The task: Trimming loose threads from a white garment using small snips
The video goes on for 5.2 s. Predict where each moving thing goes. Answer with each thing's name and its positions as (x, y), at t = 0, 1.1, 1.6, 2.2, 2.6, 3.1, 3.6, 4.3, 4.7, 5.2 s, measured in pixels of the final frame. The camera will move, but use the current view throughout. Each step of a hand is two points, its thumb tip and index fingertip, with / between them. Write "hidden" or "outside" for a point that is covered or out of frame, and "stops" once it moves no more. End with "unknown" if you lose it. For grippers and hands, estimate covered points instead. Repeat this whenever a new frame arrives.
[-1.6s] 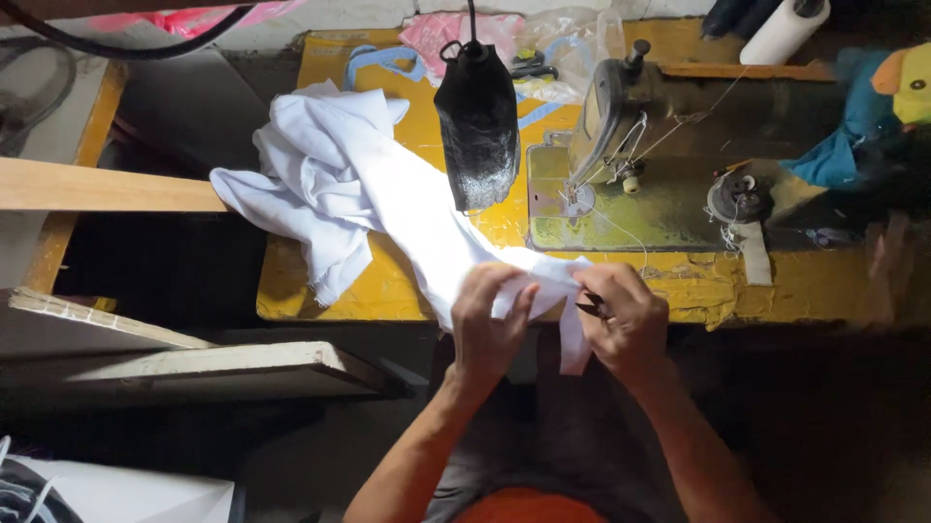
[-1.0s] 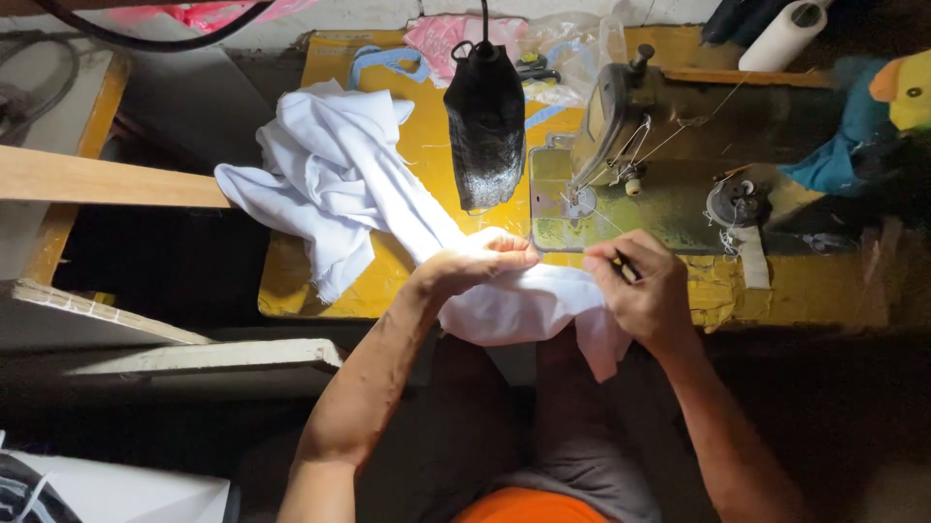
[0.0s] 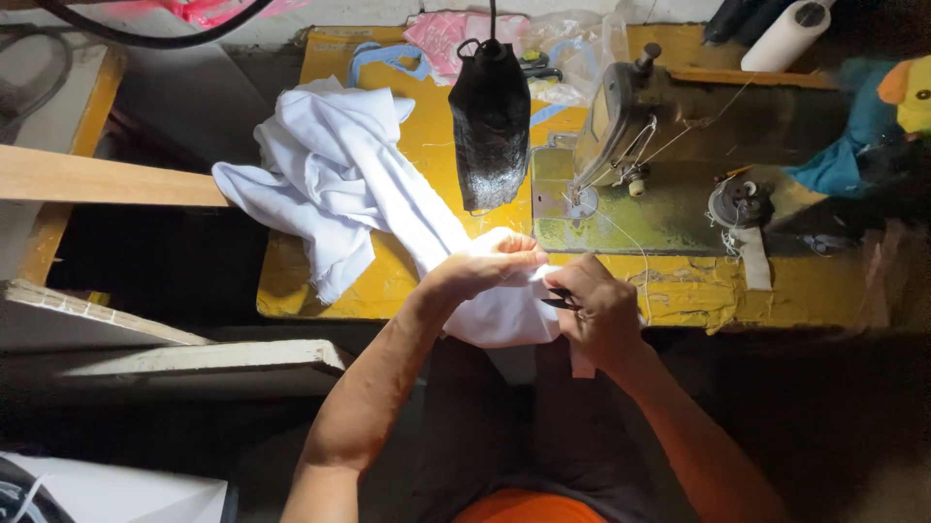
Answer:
small thread snips: (561, 298) (603, 282) (605, 276) (596, 309) (586, 314) (594, 346) (589, 317) (561, 318) (560, 315) (550, 314)
left hand: (547, 256)/(534, 273) (558, 294)/(557, 305) (543, 286)/(547, 286) (551, 288)/(550, 291) (550, 294)/(545, 281) (457, 263)/(469, 252) (501, 293)/(502, 304) (501, 278)/(500, 290) (492, 275)/(493, 286) (490, 277)/(491, 288)
right hand: (545, 284)/(550, 286) (564, 285)/(562, 292) (581, 278)/(590, 264) (573, 311)/(587, 304) (565, 306)/(559, 310) (548, 343)/(563, 329) (555, 327)/(555, 312) (527, 316)/(532, 315) (527, 313)/(530, 317) (522, 317)/(524, 319)

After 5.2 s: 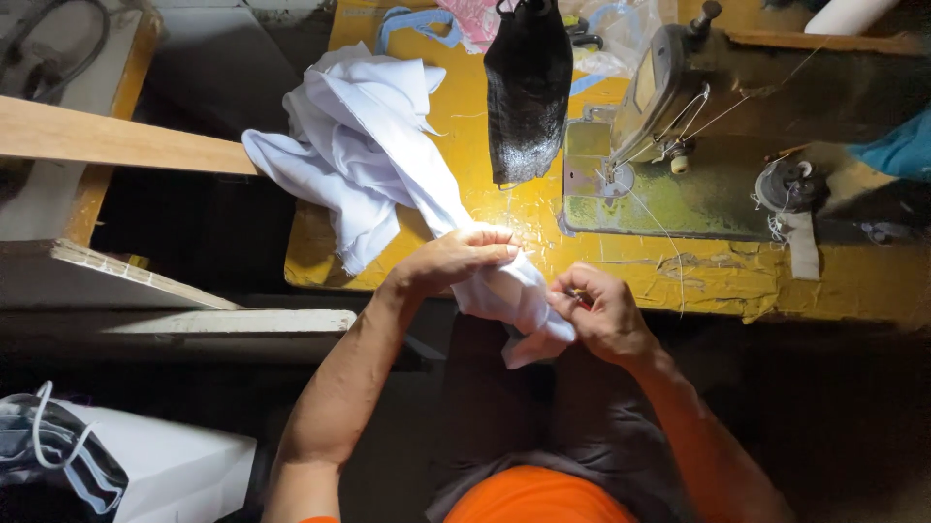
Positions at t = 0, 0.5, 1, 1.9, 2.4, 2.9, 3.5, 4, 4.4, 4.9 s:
small thread snips: (577, 296) (587, 276) (598, 267) (602, 315) (603, 287) (577, 312) (575, 311) (584, 322) (605, 284) (567, 257)
left hand: (517, 256)/(517, 266) (535, 293)/(530, 289) (517, 268)/(523, 260) (562, 290)/(552, 310) (553, 314)/(551, 321) (546, 312)/(542, 325) (539, 319)/(534, 331) (532, 279)/(532, 308) (518, 259)/(517, 281) (523, 264)/(522, 289)
right hand: (548, 298)/(550, 300) (560, 280)/(554, 286) (567, 269)/(564, 256) (574, 315)/(582, 294) (572, 287)/(571, 293) (559, 312)/(562, 309) (548, 308)/(543, 311) (561, 323)/(571, 333) (568, 287)/(567, 277) (539, 266)/(539, 267)

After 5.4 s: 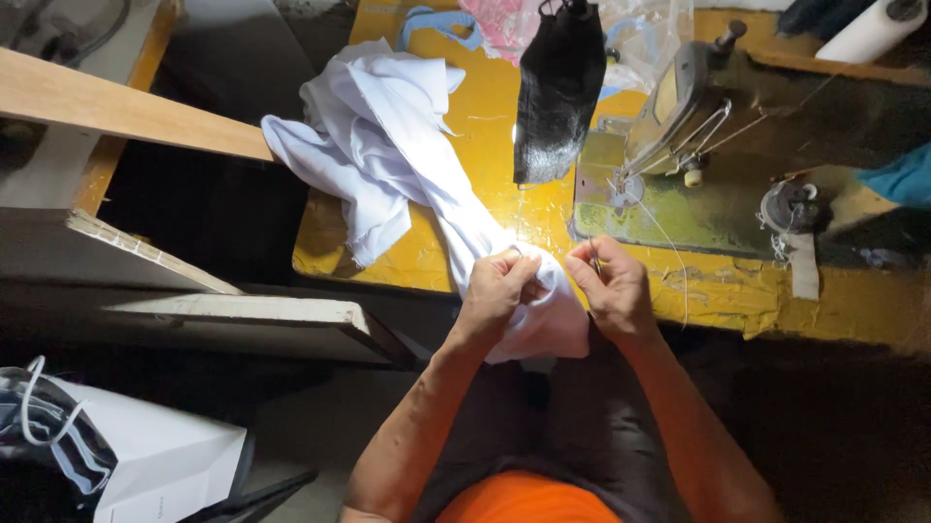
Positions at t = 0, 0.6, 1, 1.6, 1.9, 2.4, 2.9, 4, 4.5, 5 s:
small thread snips: (596, 266) (589, 280) (596, 282) (590, 275) (618, 282) (616, 287) (635, 254) (618, 280) (677, 230) (630, 246)
left hand: (536, 258)/(535, 278) (544, 273)/(541, 286) (545, 270)/(540, 287) (550, 264)/(548, 280) (541, 260)/(541, 278) (506, 215)/(508, 224) (545, 234)/(537, 233) (548, 249)/(540, 220) (547, 235)/(549, 238) (540, 225)/(536, 234)
right hand: (564, 261)/(574, 252) (570, 285)/(574, 273) (568, 277)/(573, 274) (569, 280)/(579, 266) (575, 269)/(581, 265) (583, 286)/(584, 294) (596, 254)/(601, 243) (594, 277)/(590, 282) (653, 247)/(657, 245) (557, 253)/(555, 249)

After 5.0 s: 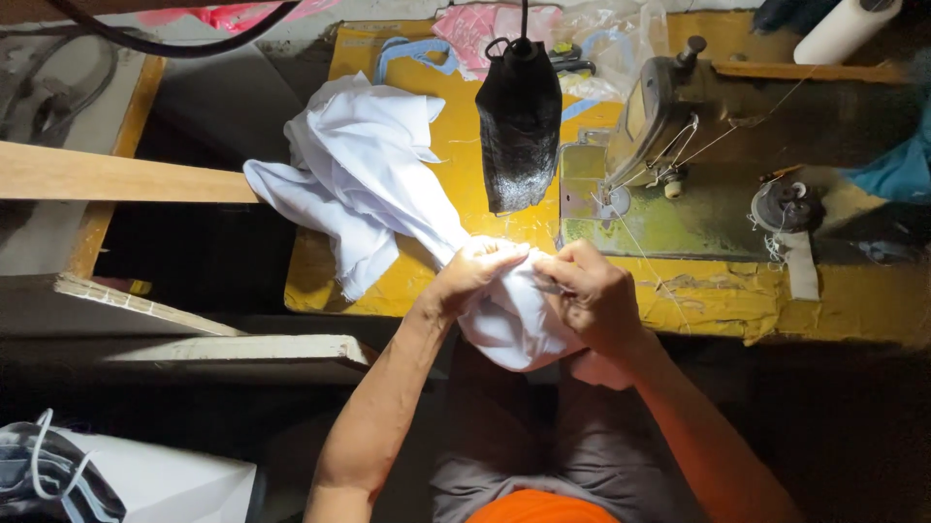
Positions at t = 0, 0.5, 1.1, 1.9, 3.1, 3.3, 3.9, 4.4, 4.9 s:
small thread snips: (615, 268) (566, 289) (613, 258) (598, 272) (585, 282) (606, 282) (600, 295) (613, 266) (605, 279)
left hand: (525, 251)/(522, 260) (528, 249)/(524, 263) (528, 264)/(526, 271) (521, 275)/(522, 269) (563, 292)/(565, 303) (558, 292)/(559, 306) (544, 286)/(548, 304) (546, 293)/(551, 307) (550, 300)/(554, 310)
right hand: (540, 280)/(538, 276) (549, 280)/(549, 277) (582, 263)/(579, 262) (561, 281)/(564, 283) (564, 285)/(571, 297) (579, 279)/(579, 280) (567, 286)/(573, 288) (586, 276)/(587, 291) (589, 257)/(588, 267)

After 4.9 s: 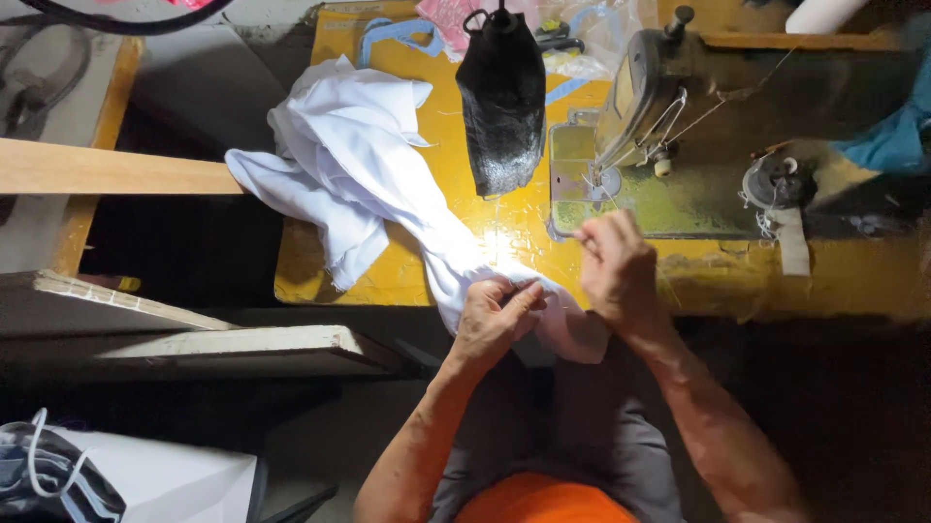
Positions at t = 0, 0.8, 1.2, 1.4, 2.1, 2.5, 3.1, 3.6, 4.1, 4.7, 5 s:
small thread snips: (598, 265) (584, 287) (601, 285) (618, 274) (635, 280) (613, 336) (613, 289) (584, 313) (585, 289) (594, 313) (619, 274)
left hand: (543, 288)/(547, 297) (540, 290)/(543, 311) (530, 289)/(515, 243) (540, 292)/(538, 269) (536, 256)/(540, 242) (561, 305)/(553, 321) (553, 314)/(550, 328) (550, 316)/(546, 327) (536, 323)/(533, 333) (540, 296)/(538, 280) (539, 271)/(538, 278)
right hand: (582, 244)/(581, 254) (543, 296)/(549, 274) (574, 281)/(566, 282) (594, 275)/(587, 290) (601, 270)/(601, 280) (586, 331)/(586, 310) (583, 285)/(583, 297) (562, 316)/(568, 318) (558, 306)/(552, 304) (566, 302)/(573, 298) (596, 285)/(588, 296)

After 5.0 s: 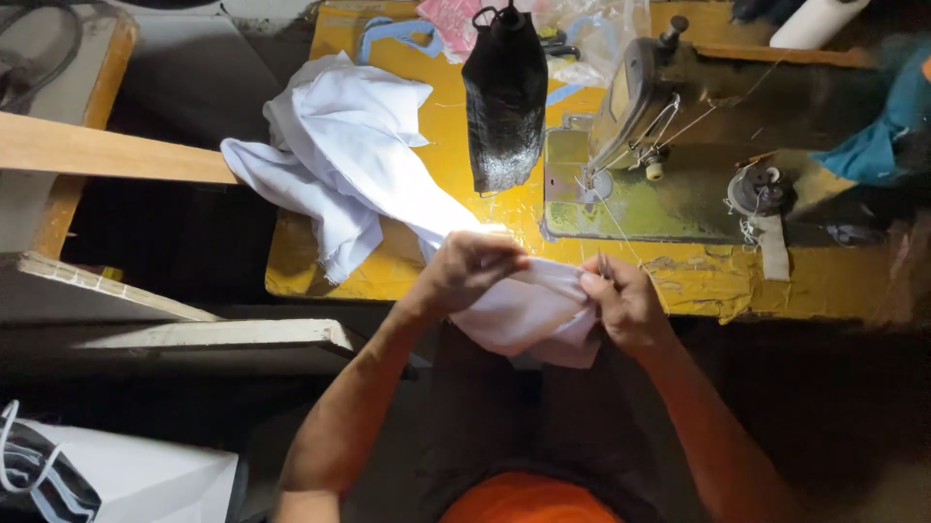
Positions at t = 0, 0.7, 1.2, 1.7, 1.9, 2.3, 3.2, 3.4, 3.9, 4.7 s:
small thread snips: (605, 269) (585, 280) (602, 278) (601, 277) (578, 277) (591, 271) (595, 266) (602, 258) (659, 239) (555, 273)
left hand: (528, 265)/(527, 272) (540, 262)/(533, 275) (535, 254)/(532, 267) (535, 252)/(529, 264) (540, 255)/(532, 268) (541, 255)/(525, 271) (543, 259)/(528, 276) (537, 260)/(528, 274) (494, 261)/(489, 253) (523, 258)/(510, 263)
right hand: (583, 279)/(575, 290) (561, 277)/(564, 273) (570, 272)/(572, 270) (563, 277)/(568, 272) (543, 279)/(551, 255) (561, 264)/(560, 268) (557, 268)/(558, 269) (564, 264)/(564, 268) (620, 240)/(612, 246) (533, 270)/(537, 264)

